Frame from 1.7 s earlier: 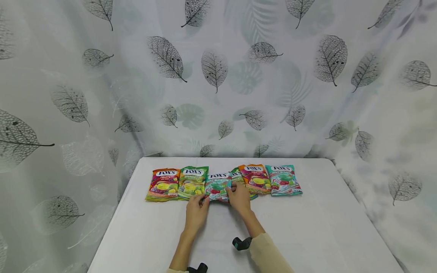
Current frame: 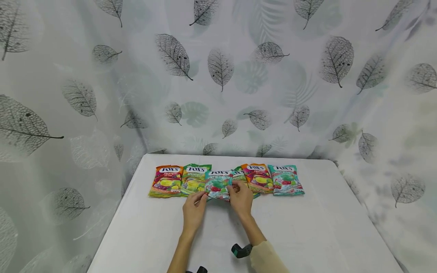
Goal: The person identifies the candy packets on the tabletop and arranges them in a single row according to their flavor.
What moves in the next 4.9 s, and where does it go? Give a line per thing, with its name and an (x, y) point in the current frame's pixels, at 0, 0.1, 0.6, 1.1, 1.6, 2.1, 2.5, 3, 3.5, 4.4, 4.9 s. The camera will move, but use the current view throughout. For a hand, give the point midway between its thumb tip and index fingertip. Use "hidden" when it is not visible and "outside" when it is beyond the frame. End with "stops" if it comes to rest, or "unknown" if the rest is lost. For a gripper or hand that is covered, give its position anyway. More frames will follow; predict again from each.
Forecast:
teal Fox's mint candy packet: (218, 184) (218, 184) (210, 188) (199, 193) (190, 198) (180, 203) (174, 206) (165, 210) (158, 214) (152, 221) (152, 222)
left hand: (207, 194) (205, 195) (196, 197) (184, 202) (174, 206) (164, 212) (157, 215) (148, 219) (140, 223) (134, 229) (134, 229)
right hand: (231, 184) (230, 184) (222, 189) (211, 194) (202, 199) (192, 204) (185, 207) (178, 211) (171, 216) (165, 222) (166, 223)

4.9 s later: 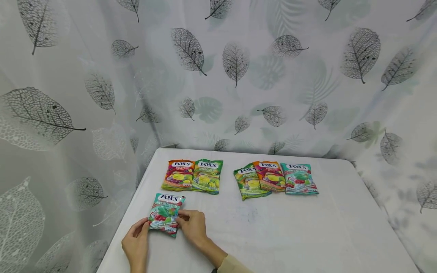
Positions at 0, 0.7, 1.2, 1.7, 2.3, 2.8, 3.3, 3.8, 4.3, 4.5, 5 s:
left hand: (148, 220) (149, 221) (147, 221) (157, 207) (205, 195) (226, 193) (244, 192) (258, 192) (270, 193) (276, 193) (284, 195)
right hand: (178, 216) (180, 218) (186, 218) (202, 206) (231, 195) (254, 191) (272, 188) (286, 187) (297, 186) (301, 185) (311, 183)

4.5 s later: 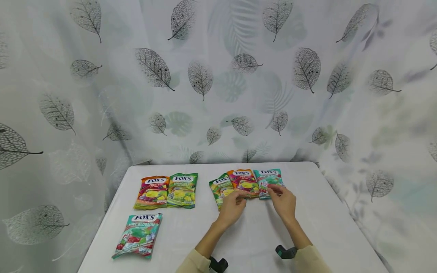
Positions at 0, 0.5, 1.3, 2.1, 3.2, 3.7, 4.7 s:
teal Fox's mint candy packet: (270, 184) (270, 184) (270, 184) (269, 183) (272, 182) (271, 178) (266, 173)
left hand: (248, 198) (256, 199) (264, 196) (266, 198) (266, 193) (263, 188) (255, 184)
right hand: (272, 188) (280, 184) (285, 183) (285, 184) (288, 182) (288, 177) (282, 173)

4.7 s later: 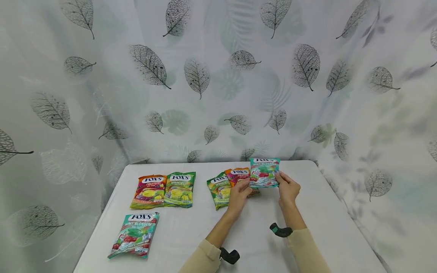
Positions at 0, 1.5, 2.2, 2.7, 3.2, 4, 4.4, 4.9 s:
teal Fox's mint candy packet: (264, 173) (253, 176) (245, 179) (238, 180) (231, 183) (223, 186) (219, 189) (214, 194)
left hand: (253, 184) (239, 189) (231, 191) (224, 194) (216, 196) (208, 200) (203, 204) (197, 208)
right hand: (280, 172) (268, 176) (261, 178) (254, 180) (247, 183) (239, 187) (234, 190) (228, 194)

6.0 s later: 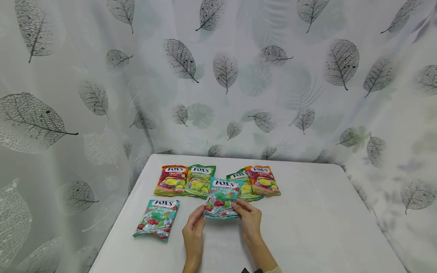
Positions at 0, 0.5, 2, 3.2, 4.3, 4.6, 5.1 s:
teal Fox's mint candy packet: (223, 198) (216, 205) (198, 217) (192, 221) stops
left hand: (205, 212) (197, 219) (179, 232) (173, 235) (170, 237) (160, 230) (158, 204)
right hand: (236, 200) (228, 207) (209, 218) (205, 221) (211, 216) (210, 203) (193, 191)

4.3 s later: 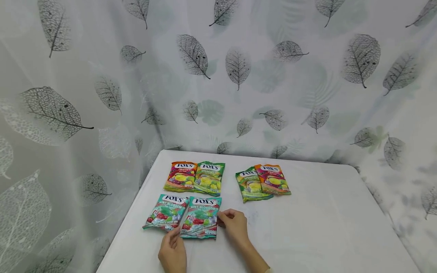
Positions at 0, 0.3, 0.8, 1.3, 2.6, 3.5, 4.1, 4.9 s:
left hand: (180, 233) (170, 226) (169, 199) (168, 189) (167, 180) (169, 179) (170, 177) (170, 174)
right hand: (221, 214) (220, 201) (202, 188) (198, 178) (193, 179) (193, 176) (194, 174) (194, 172)

